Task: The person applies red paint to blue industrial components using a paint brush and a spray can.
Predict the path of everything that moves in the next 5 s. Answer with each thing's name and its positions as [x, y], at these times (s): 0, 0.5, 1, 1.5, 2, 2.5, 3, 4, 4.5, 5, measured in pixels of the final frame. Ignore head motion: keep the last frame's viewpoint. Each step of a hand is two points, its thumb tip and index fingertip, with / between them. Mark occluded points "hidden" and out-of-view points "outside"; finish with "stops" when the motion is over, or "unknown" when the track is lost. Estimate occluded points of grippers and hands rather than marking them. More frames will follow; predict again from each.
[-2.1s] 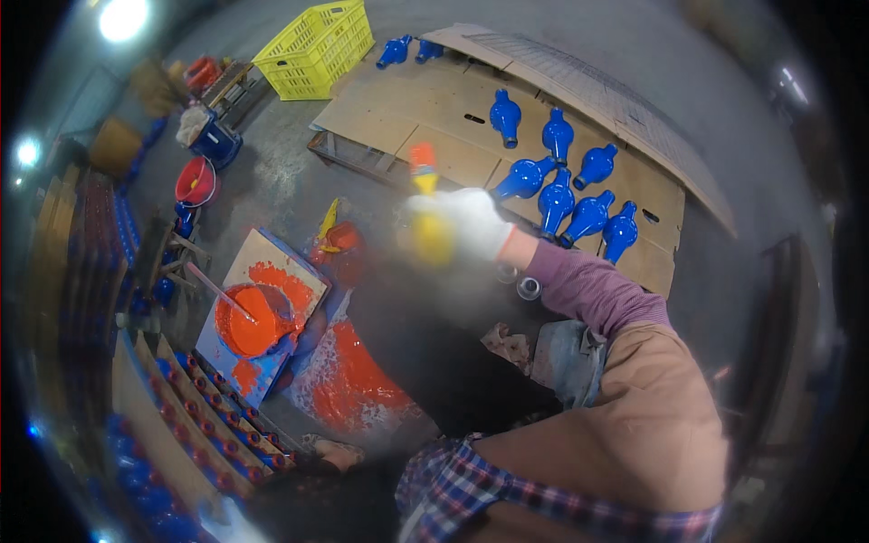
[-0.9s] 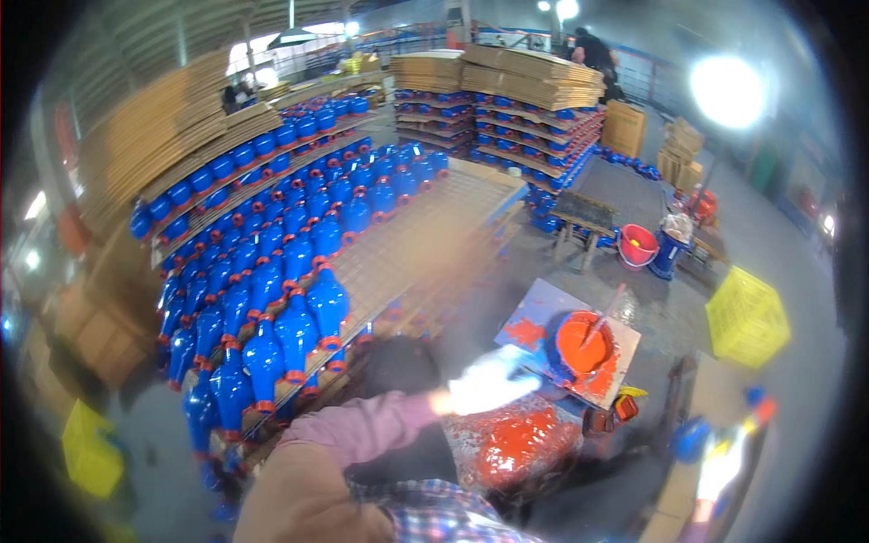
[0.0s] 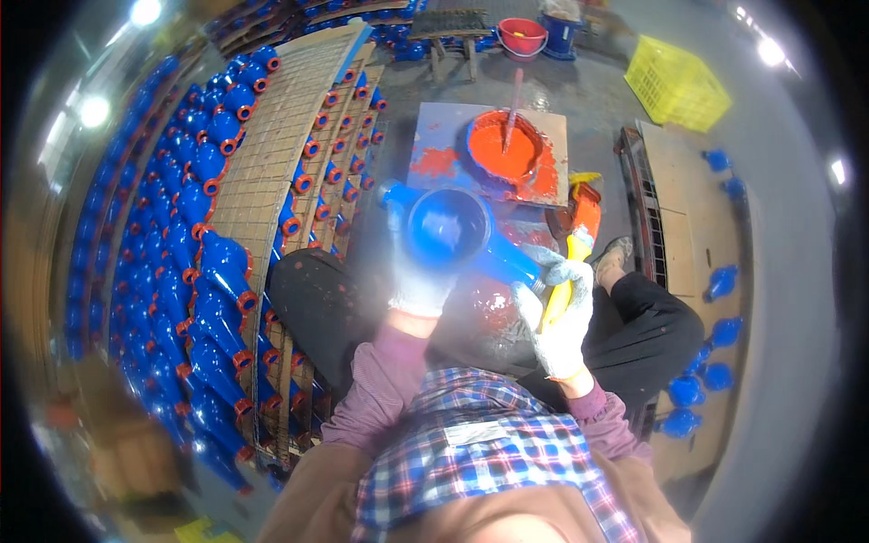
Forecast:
yellow-handled paint brush: [570, 265] [600, 255] [593, 205] [591, 247] [498, 298] [472, 270] [465, 256] [465, 239] [462, 239] [457, 241]
blue valve housing: [455, 236] [490, 227] [508, 304] [482, 258] [479, 257] [553, 265] [504, 212] [485, 195] [474, 202] [462, 193]
silver spray can: [638, 350] [638, 350] [638, 350] [638, 350] [638, 350] [638, 350] [616, 337] [689, 264] [698, 281] [636, 267]
left hand: [385, 211]/[431, 194] [482, 246]/[467, 222] [468, 248]/[529, 279] [429, 227]/[506, 246] [445, 243]/[464, 229] [451, 204]/[481, 215] [427, 185]/[461, 194] [391, 166]/[458, 170] stops
right hand: [515, 292]/[549, 279] [570, 256]/[590, 253] [564, 228]/[584, 216] [596, 244]/[582, 229] [490, 321]/[485, 307] [638, 356]/[657, 344] [603, 342]/[623, 329] [731, 253]/[714, 195] [722, 272]/[686, 194] [649, 248]/[673, 196]

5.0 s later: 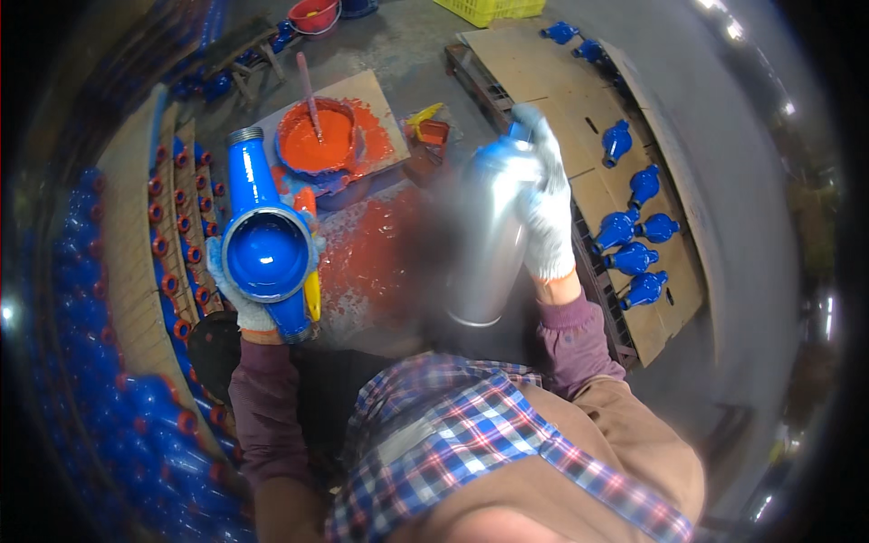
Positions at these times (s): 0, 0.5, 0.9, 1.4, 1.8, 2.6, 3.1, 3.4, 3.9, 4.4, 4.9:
yellow-handled paint brush: [311, 271] [309, 274] hidden hidden hidden [312, 285] [305, 279] [315, 286] [325, 303] [310, 284] [311, 281]
blue valve housing: [266, 244] [261, 247] [280, 246] [285, 245] [265, 243] [268, 244] [257, 248] [277, 240] [283, 244] [265, 247] [267, 250]
silver spray can: [492, 228] [429, 345] [365, 319] [373, 319] [350, 297] [410, 228] [576, 212] [426, 259] [337, 255] [535, 145] [554, 240]
left hand: [208, 238]/[281, 204] [195, 250]/[279, 204] [216, 247]/[267, 212] [224, 235]/[280, 208] [234, 229]/[266, 202] [230, 234]/[273, 215] [234, 235]/[267, 216] [239, 233]/[281, 212] [254, 230]/[286, 210] [227, 233]/[263, 222] [241, 237]/[277, 218]
right hand: [507, 188]/[519, 110] [439, 355]/[429, 267] [361, 335]/[328, 247] [364, 337]/[325, 269] [344, 285]/[305, 229] [417, 231]/[391, 143] [565, 210]/[601, 154] [436, 273]/[430, 179] [333, 264]/[287, 211] [518, 134]/[529, 61] [546, 243]/[558, 220]

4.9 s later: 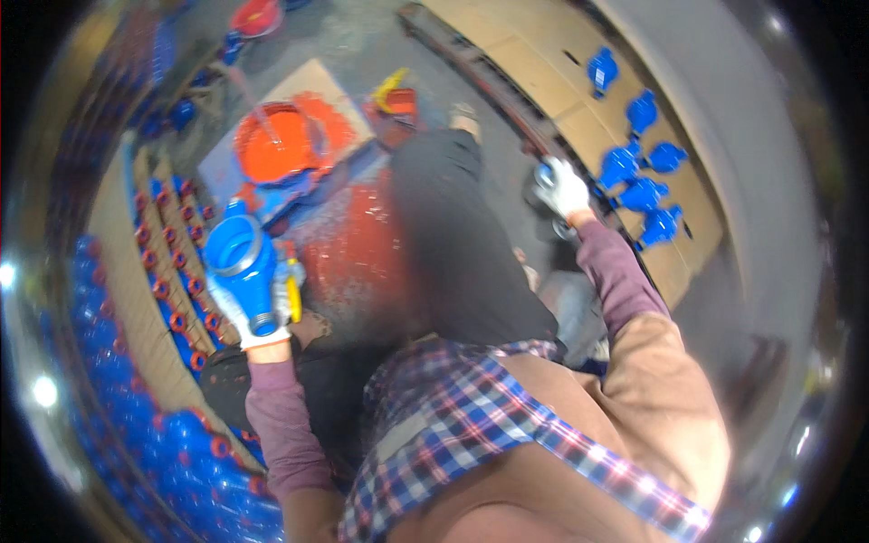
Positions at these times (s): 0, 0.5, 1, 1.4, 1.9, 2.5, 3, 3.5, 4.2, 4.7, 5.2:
yellow-handled paint brush: [293, 285] [321, 273] [317, 277] [314, 281] [320, 265] [312, 248] [310, 275] [353, 123] [324, 126] [363, 160] [297, 196]
blue valve housing: [244, 267] [275, 239] [270, 244] [265, 249] [263, 240] [252, 243] [240, 285] [247, 292] [266, 287] [293, 293] [339, 305]
left hand: [217, 263]/[245, 234] [231, 252]/[263, 216] [228, 258]/[261, 220] [224, 260]/[255, 225] [224, 253]/[244, 226] [219, 260]/[241, 225] [217, 291]/[226, 285] [204, 307]/[242, 261] [215, 308]/[250, 267] [325, 302]/[262, 271] [350, 334]/[360, 320]
right hand: [539, 187]/[547, 161] [539, 190]/[554, 162] [467, 164]/[479, 128] [367, 230]/[359, 189] [318, 257]/[308, 232] [320, 238]/[325, 220] [334, 267]/[303, 252] [347, 126]/[348, 117] [314, 133]/[327, 122] [368, 140]/[363, 149] [282, 202]/[296, 191]

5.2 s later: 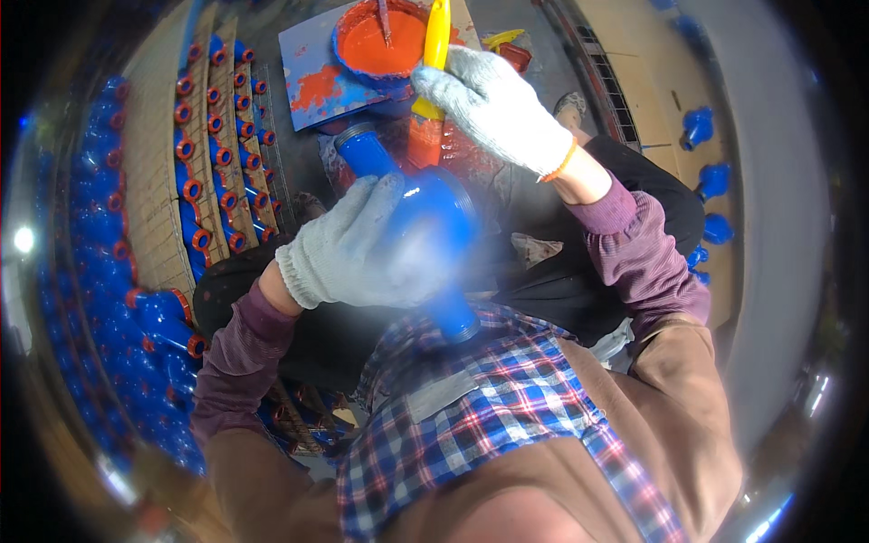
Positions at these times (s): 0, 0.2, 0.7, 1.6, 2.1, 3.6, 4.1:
yellow-handled paint brush: [432, 88] [463, 83] [517, 171] [487, 186] [501, 205] [511, 112] [506, 119]
blue valve housing: [418, 231] [412, 223] [375, 182] [380, 179] [366, 174] [399, 219] [375, 203]
left hand: [413, 267]/[443, 258] [404, 247]/[432, 240] [417, 221]/[350, 161] [359, 172]/[356, 154] [295, 166]/[379, 147] [361, 207]/[381, 196] [378, 203]/[434, 169]
right hand: [417, 85]/[426, 83] [452, 95]/[453, 88] [498, 182]/[487, 153] [470, 205]/[464, 174] [505, 218]/[478, 195] [508, 125]/[494, 106] [513, 133]/[506, 113]

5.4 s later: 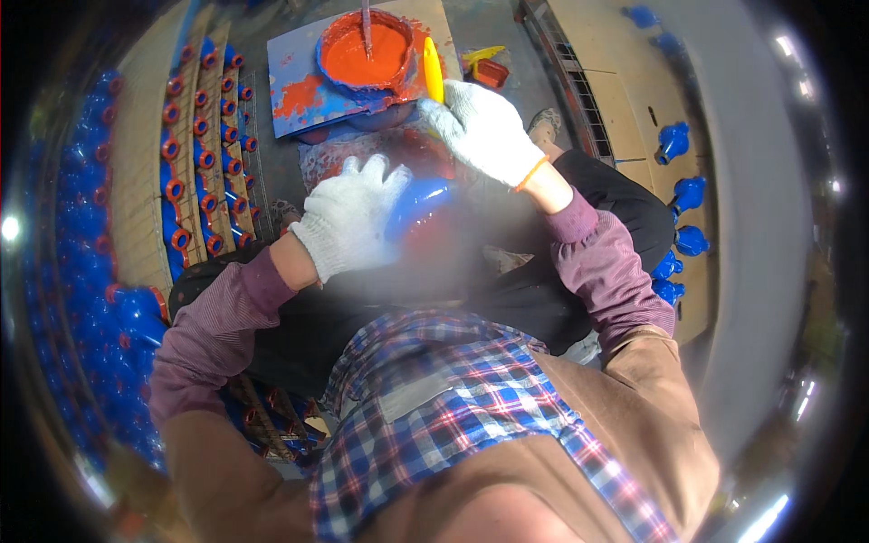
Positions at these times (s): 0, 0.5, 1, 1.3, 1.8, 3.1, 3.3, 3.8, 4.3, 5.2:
yellow-handled paint brush: [434, 88] [485, 139] [479, 136] [504, 143] [546, 140] [538, 128] [547, 128] [516, 129] [531, 159] [541, 142]
blue valve housing: [414, 213] [378, 241] [369, 217] [385, 220] [386, 204] [376, 178] [373, 173] [378, 180] [379, 184] [399, 190]
left hand: [394, 243]/[397, 175] [385, 211]/[391, 196] [365, 199]/[422, 184] [318, 207]/[399, 167] [374, 252]/[365, 159] [379, 201]/[377, 146] [372, 204]/[375, 142] [382, 205]/[393, 151] [395, 208]/[378, 153] [407, 220]/[376, 153]
right hand: [424, 110]/[437, 107] [473, 149]/[469, 129] [495, 150]/[489, 126] [509, 156]/[508, 134] [544, 153]/[550, 128] [540, 121]/[528, 118] [552, 128]/[540, 134] [513, 123]/[509, 118] [519, 170]/[517, 141] [536, 142]/[540, 123]

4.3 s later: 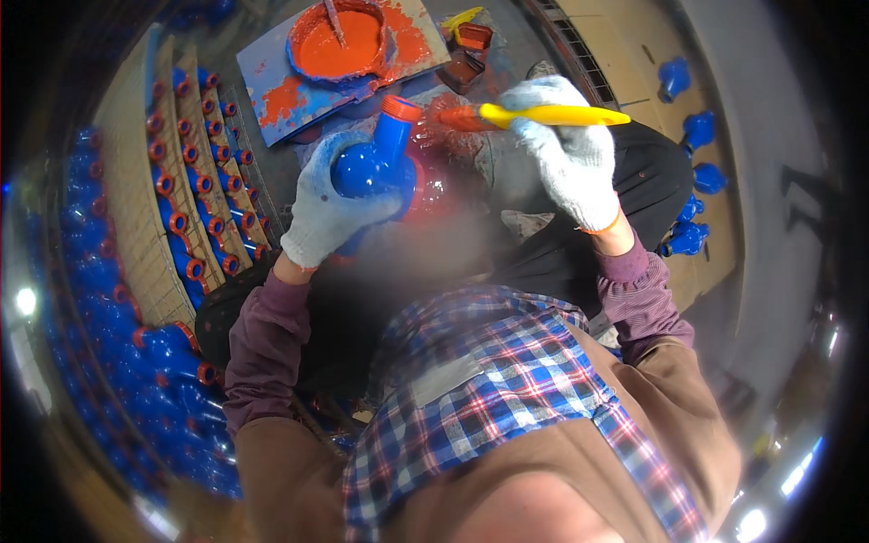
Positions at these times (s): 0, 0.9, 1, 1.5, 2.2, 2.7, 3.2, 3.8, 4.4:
yellow-handled paint brush: [530, 117] [536, 96] [528, 85] [524, 125] [544, 111] [450, 231] [504, 128] [501, 214] [531, 176]
blue valve housing: [373, 172] [394, 175] [398, 172] [403, 179] [370, 180] [381, 179] [356, 175] [348, 149] [320, 140]
left hand: [395, 194]/[366, 141] [409, 205]/[363, 141] [420, 216]/[365, 145] [425, 216]/[370, 144] [298, 168]/[367, 143] [314, 165]/[369, 147] [310, 162]/[389, 146] [336, 144]/[350, 125] [267, 156]/[311, 120]
right hand: [519, 130]/[510, 100] [531, 97]/[531, 75] [516, 87]/[518, 65] [496, 138]/[499, 115] [542, 129]/[544, 94] [448, 249]/[416, 220] [495, 143]/[496, 110] [491, 225]/[485, 203] [527, 186]/[532, 167]

